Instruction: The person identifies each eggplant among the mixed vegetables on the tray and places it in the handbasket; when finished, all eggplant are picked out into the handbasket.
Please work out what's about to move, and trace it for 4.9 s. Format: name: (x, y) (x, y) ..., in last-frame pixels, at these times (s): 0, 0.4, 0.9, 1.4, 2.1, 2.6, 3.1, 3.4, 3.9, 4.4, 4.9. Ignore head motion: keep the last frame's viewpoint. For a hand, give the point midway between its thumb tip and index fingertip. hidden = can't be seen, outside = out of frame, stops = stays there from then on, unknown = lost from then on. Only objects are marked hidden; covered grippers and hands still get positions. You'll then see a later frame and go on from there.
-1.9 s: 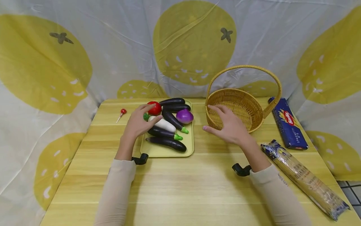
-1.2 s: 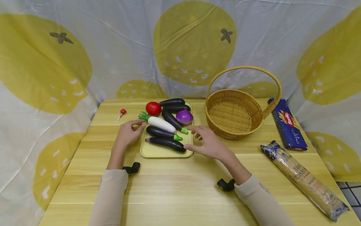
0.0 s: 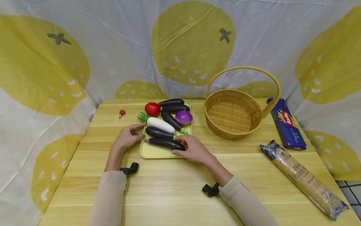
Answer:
long dark purple eggplant: (166, 143) (166, 144) (168, 143) (177, 135) (215, 116) (230, 108) stops
right hand: (169, 147) (170, 146) (172, 145) (184, 137) (222, 118) (237, 107) (235, 104) (234, 106) (232, 105) (217, 113) (193, 127)

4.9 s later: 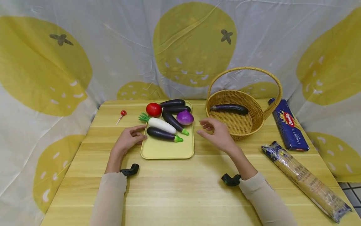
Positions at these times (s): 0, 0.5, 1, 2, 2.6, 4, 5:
eggplant with green stem: (162, 134) (162, 134) (162, 134) (160, 136) (161, 135) (221, 115) (225, 113)
right hand: (195, 127) (178, 135) (172, 139) (166, 140) (170, 139) (231, 117) (234, 114)

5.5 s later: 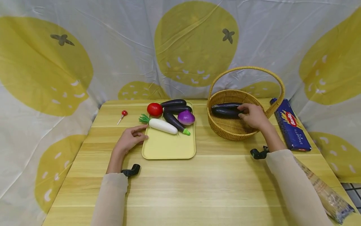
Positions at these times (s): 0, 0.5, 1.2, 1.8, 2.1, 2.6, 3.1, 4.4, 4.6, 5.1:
eggplant with green stem: (174, 122) (174, 122) (174, 122) (174, 122) (174, 122) (174, 122) (173, 123) (198, 115) (209, 114) (226, 115)
right hand: (236, 112) (229, 112) (195, 124) (183, 130) (181, 131) (177, 129) (176, 130) (207, 121) (218, 120) (236, 119)

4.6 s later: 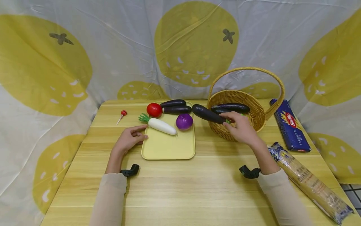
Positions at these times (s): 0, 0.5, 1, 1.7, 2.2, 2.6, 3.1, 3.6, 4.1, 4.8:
eggplant with green stem: (209, 115) (227, 115) (230, 120) (228, 120) (225, 121) stops
right hand: (218, 120) (236, 119) (238, 121) (235, 120) (230, 119) (217, 117) (194, 115) (183, 111) stops

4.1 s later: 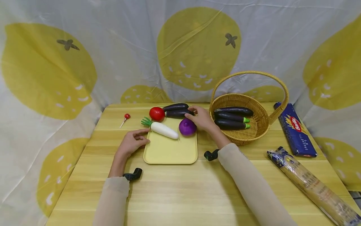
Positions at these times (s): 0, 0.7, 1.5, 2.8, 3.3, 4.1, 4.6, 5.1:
eggplant with green stem: (179, 114) (179, 115) (177, 112) (225, 118) (236, 126) (234, 133) stops
right hand: (183, 112) (184, 112) (183, 112) (234, 120) (245, 127) (239, 125) (220, 121) (198, 116)

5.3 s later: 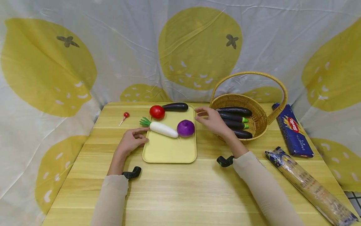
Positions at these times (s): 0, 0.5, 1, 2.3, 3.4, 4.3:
eggplant with green stem: (176, 107) (176, 107) (176, 107) (177, 108) (204, 111) (237, 119)
right hand: (191, 114) (184, 108) (181, 106) (181, 107) (212, 113) (247, 120)

